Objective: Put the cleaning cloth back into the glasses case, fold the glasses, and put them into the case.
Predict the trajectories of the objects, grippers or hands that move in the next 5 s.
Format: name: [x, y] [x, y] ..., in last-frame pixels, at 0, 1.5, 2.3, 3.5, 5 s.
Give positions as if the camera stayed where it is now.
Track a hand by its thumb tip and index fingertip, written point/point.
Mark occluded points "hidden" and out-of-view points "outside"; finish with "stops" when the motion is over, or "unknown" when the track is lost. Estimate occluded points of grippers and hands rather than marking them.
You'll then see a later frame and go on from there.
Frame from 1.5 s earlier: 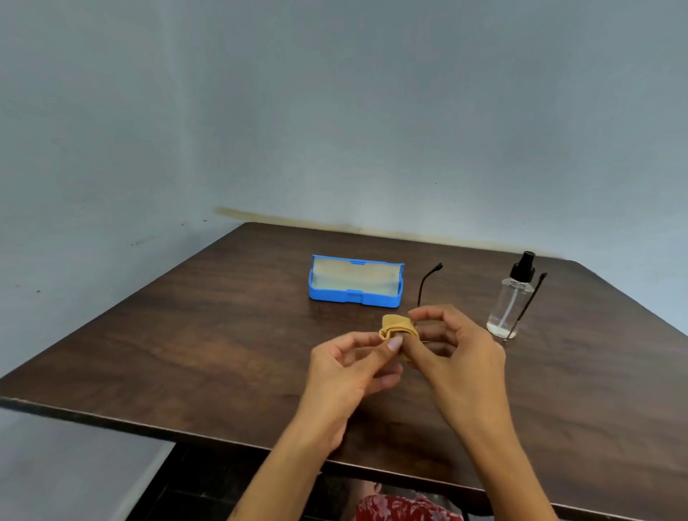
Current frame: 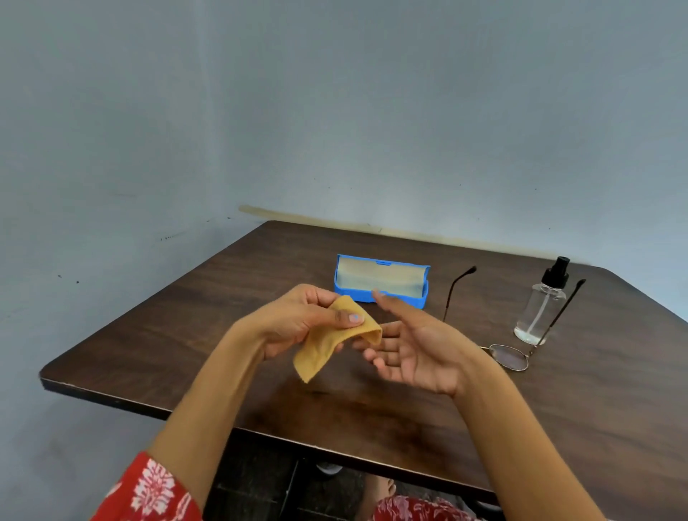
yellow cleaning cloth: [335, 333] [381, 285] [380, 289] [375, 287] [383, 291]
left hand: [361, 323]/[367, 324] [350, 280]/[349, 277] [345, 281]/[348, 276] [343, 281]/[345, 282] [435, 323]/[437, 316]
right hand: [367, 296]/[354, 335] [413, 286]/[416, 287] [412, 293]/[412, 279] [401, 293]/[414, 281] [543, 326]/[527, 319]

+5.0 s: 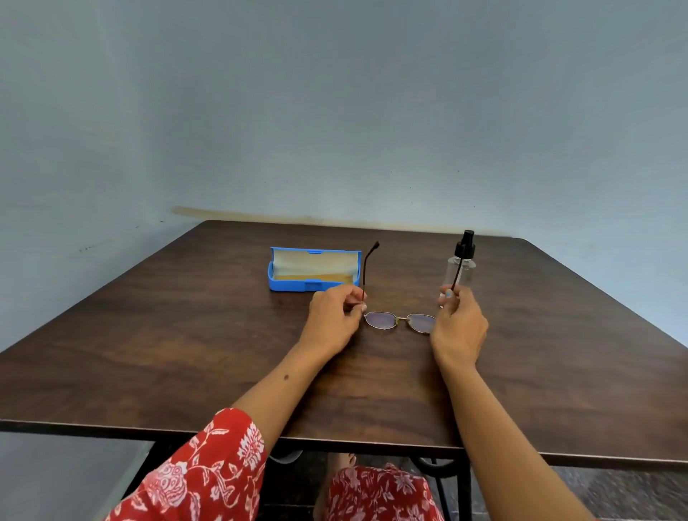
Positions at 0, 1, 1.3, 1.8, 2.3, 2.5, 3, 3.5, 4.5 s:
metal-framed glasses: [402, 319] [396, 321] [395, 319] [396, 319] [395, 313] [388, 312] [381, 302] [323, 270] [315, 277]
left hand: [364, 303]/[365, 297] [363, 306]/[369, 305] [359, 307]/[366, 308] [372, 310]/[364, 286] [364, 304]/[360, 296] [356, 300]/[346, 297] [340, 288]/[340, 292] [288, 268]/[283, 261] [276, 268]/[277, 265]
right hand: [457, 294]/[445, 290] [448, 301]/[447, 294] [437, 302]/[438, 293] [423, 314]/[412, 307] [423, 303]/[426, 306] [427, 306]/[421, 306] [419, 311]/[421, 306] [355, 279]/[355, 267] [345, 271]/[343, 274]

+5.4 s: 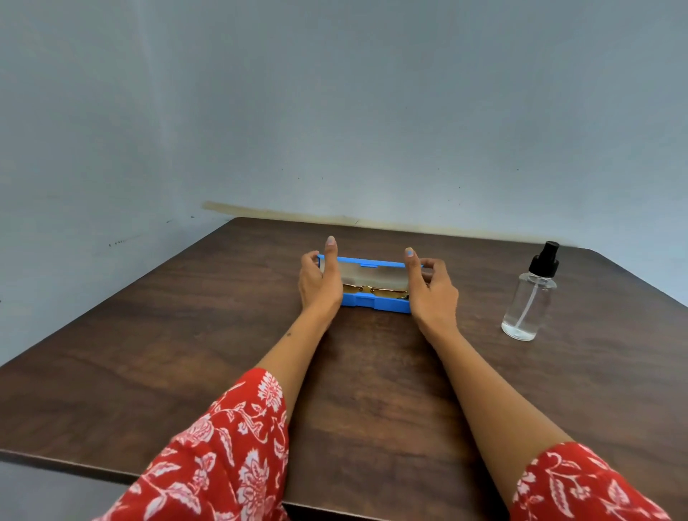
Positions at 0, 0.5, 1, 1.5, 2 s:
blue glasses case: [369, 287] [398, 300] [402, 303] stops
left hand: [329, 237]/[320, 253] [376, 263]/[346, 263] [383, 286]/[355, 270] [382, 289]/[359, 270] [378, 276]/[352, 262]
right hand: [411, 249]/[414, 263] [423, 269]/[450, 277] [425, 291]/[453, 278] [427, 289]/[462, 268] [499, 280]/[540, 282]

